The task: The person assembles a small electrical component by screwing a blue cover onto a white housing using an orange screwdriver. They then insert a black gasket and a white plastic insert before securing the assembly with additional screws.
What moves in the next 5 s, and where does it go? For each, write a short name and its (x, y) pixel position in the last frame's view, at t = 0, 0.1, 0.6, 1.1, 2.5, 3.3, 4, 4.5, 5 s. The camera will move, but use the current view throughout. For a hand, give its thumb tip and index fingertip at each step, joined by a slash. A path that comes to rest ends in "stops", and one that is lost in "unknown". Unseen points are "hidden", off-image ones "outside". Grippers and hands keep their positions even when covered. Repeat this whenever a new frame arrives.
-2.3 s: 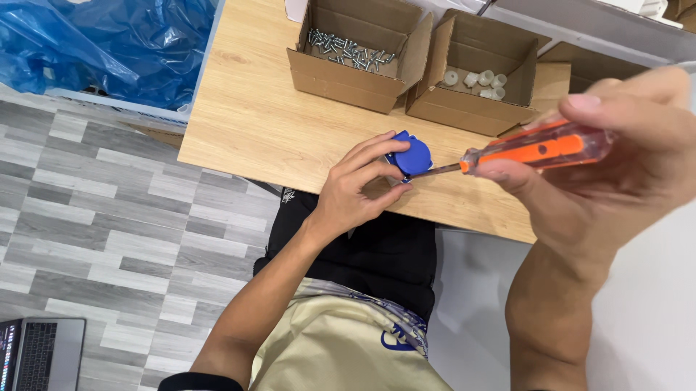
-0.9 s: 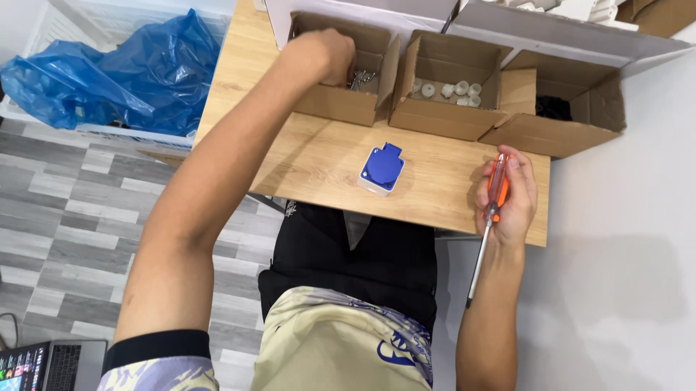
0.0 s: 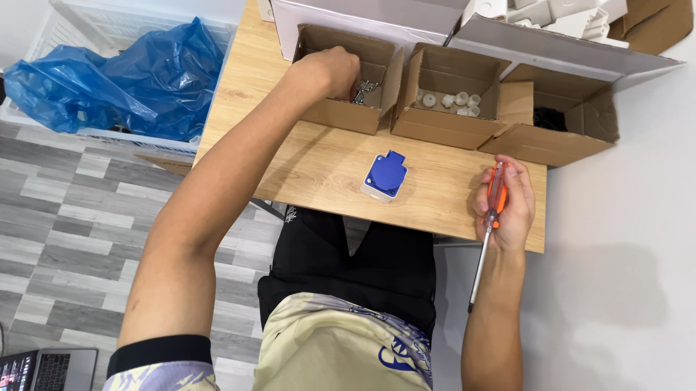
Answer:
orange-handled screwdriver: (490, 223) (490, 222) (492, 222) (479, 230) (446, 245) (446, 245) (468, 234) (500, 153) (457, 140)
white housing with blue cover: (385, 176) (385, 176) (385, 176) (385, 176) (377, 161) (377, 160) stops
small silver screw: hidden hidden hidden (379, 213) (387, 175) (387, 173) stops
left hand: (339, 94)/(349, 98) (343, 94)/(350, 96) (342, 91)/(355, 96) (376, 215)/(387, 206) (379, 173)/(385, 180) (379, 173)/(383, 175) (382, 176)/(379, 173) stops
right hand: (509, 168)/(498, 161) (510, 169)/(498, 161) (509, 168)/(499, 161) (478, 172)/(464, 160) (444, 190)/(427, 179) (443, 192)/(427, 181) (509, 180)/(492, 158) (620, 148)/(592, 113) (527, 120)/(558, 80)

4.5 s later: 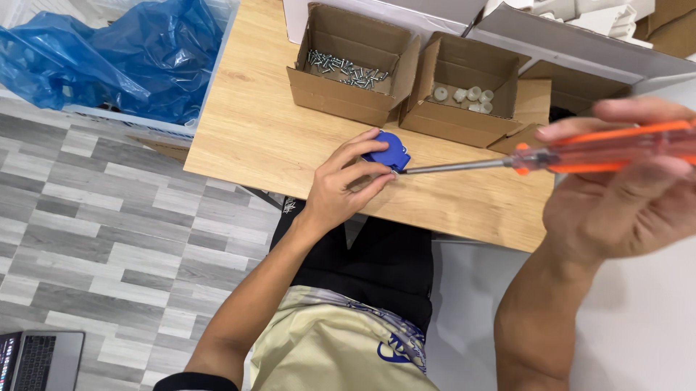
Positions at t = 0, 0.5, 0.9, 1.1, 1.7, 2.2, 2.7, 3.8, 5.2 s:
orange-handled screwdriver: (533, 160) (493, 144) (483, 138) (481, 139) (462, 136) (435, 117) (434, 118) (433, 117) (423, 126)
right hand: (678, 164)/(640, 121) (578, 128)/(618, 84) (565, 122)/(601, 79) (564, 120)/(600, 77) (535, 116)/(550, 59) (475, 82)/(507, 11) (468, 89)/(489, 19) (467, 92)/(484, 14) (448, 105)/(471, 32)

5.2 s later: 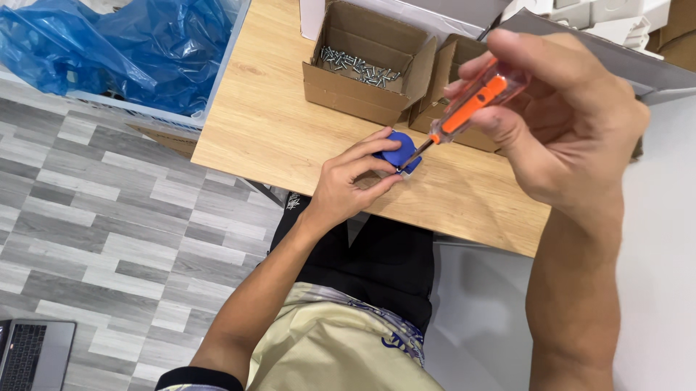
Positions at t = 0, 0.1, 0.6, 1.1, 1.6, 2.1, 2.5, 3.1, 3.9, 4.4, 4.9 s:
orange-handled screwdriver: (447, 127) (450, 127) (452, 122) (453, 126) (459, 128) (449, 128) (444, 125) (450, 133) (549, 133) (518, 196) (510, 195)
left hand: (401, 178)/(396, 172) (401, 178)/(396, 174) (402, 178)/(396, 173) (403, 178)/(395, 173) (402, 178)/(396, 174) (402, 178)/(395, 174) (401, 178)/(396, 174) (400, 180)/(393, 178) (401, 184)/(395, 177) (401, 178)/(393, 173) (375, 77)/(381, 65)
right hand: (473, 107)/(503, 35) (458, 119)/(505, 44) (509, 85)/(530, 21) (473, 99)/(510, 41) (453, 101)/(511, 53) (443, 116)/(513, 53) (464, 113)/(504, 38) (432, 102)/(458, 96) (550, 103)/(657, 49) (548, 170)/(525, 165) (538, 170)/(517, 167)

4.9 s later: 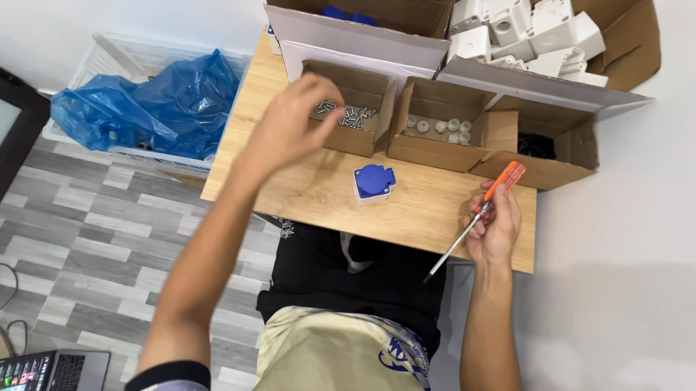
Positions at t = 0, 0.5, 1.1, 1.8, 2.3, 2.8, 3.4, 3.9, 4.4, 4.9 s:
orange-handled screwdriver: (482, 210) (481, 214) (480, 211) (477, 211) (478, 210) (479, 209) (476, 211) (480, 189) (453, 165) (433, 162)
small silver screw: hidden hidden hidden hidden (359, 166) (363, 181) stops
left hand: (339, 118)/(342, 109) (343, 121)/(346, 111) (347, 113)/(348, 115) (339, 121)/(355, 119) (360, 170)/(359, 160) (361, 180)/(360, 177) (360, 182)/(365, 185) (366, 188)/(363, 183) stops
right hand: (502, 185)/(485, 184) (499, 187)/(483, 188) (500, 186)/(482, 185) (499, 188)/(481, 188) (497, 186)/(480, 185) (497, 187)/(481, 185) (496, 188)/(480, 185) (521, 180)/(500, 170) (483, 171)/(478, 148) (452, 172)/(445, 148)

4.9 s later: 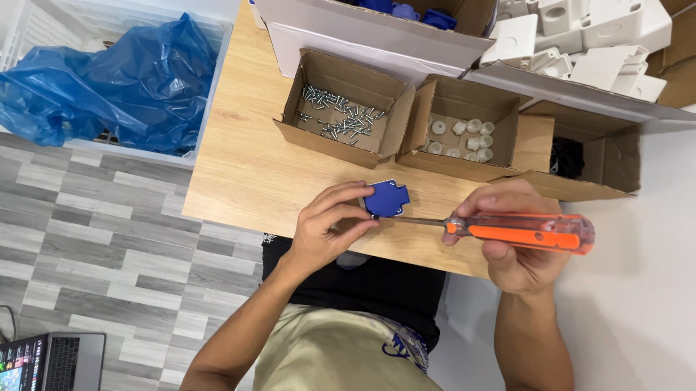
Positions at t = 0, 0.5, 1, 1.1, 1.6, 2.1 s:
orange-handled screwdriver: (468, 226) (437, 222) (407, 202) (407, 199) (400, 216) (398, 214)
right hand: (494, 247)/(482, 205) (447, 246)/(449, 173) (380, 228)/(381, 199) (374, 236)/(379, 198) (429, 221)/(415, 191) (428, 219)/(410, 185)

